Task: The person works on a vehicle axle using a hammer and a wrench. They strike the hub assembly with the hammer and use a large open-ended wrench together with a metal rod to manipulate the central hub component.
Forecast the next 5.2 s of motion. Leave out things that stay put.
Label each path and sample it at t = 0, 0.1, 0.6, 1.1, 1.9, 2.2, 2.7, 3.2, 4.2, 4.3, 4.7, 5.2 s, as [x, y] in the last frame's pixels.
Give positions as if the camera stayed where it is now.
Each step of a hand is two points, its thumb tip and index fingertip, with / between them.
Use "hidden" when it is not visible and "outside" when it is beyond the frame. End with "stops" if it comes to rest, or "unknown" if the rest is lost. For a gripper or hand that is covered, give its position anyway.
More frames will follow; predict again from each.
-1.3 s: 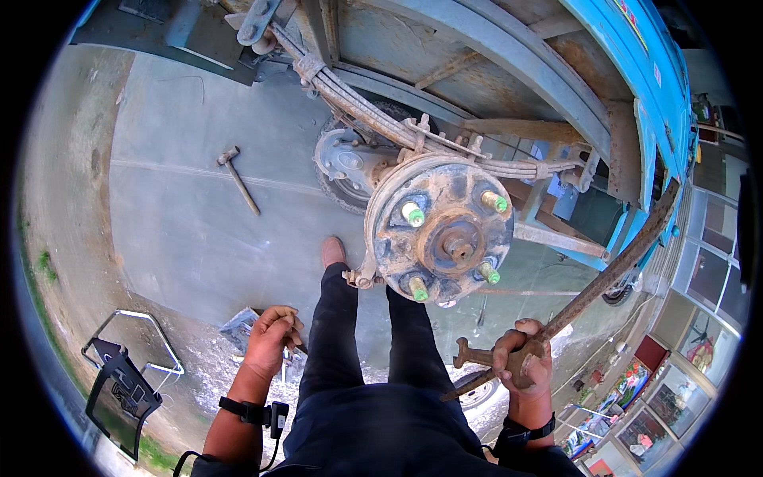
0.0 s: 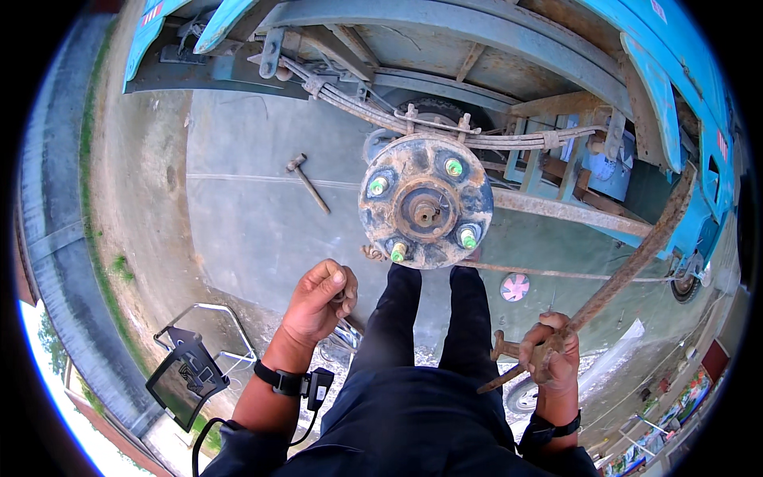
long rusty metal rod: [614, 284] [615, 285] [615, 288] [614, 291] [613, 281] [607, 275] [599, 263] [578, 248] [585, 258] stops
rusty open-ended wrench: [515, 349] [515, 350] [513, 354] [514, 361] [518, 354] [514, 352] [504, 348] [486, 345] [501, 344] stops
left hand: [336, 274]/[337, 285] [336, 257]/[340, 267] [362, 201]/[367, 203] [360, 198]/[373, 219] [354, 196]/[371, 218] [357, 198]/[373, 218] [366, 201]/[385, 211] [370, 204]/[387, 208] [358, 203]/[378, 213] stops
right hand: [553, 347]/[543, 311] [556, 346]/[544, 315] [558, 354]/[545, 314] [556, 359]/[543, 316] [560, 350]/[544, 312] [555, 345]/[538, 309] [545, 342]/[529, 299] [523, 337]/[507, 295] [538, 334]/[514, 303] stops

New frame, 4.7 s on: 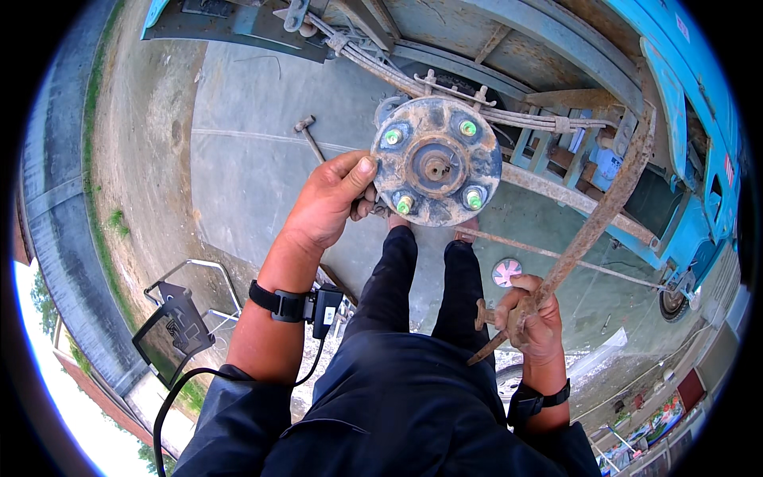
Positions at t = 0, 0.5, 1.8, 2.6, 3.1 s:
long rusty metal rod: [583, 242] [582, 238] [573, 231] [569, 271] [545, 291]
rusty open-ended wrench: [494, 316] [493, 314] [485, 314] [552, 327] [538, 341]
left hand: [371, 155]/[386, 172] [374, 156]/[389, 171] [377, 158]/[393, 169] [345, 267]/[339, 261] [339, 331]/[334, 323]
right hand: [530, 309]/[509, 276] [530, 306]/[509, 274] [522, 303]/[500, 271] [558, 313]/[551, 297] [543, 337]/[539, 326]

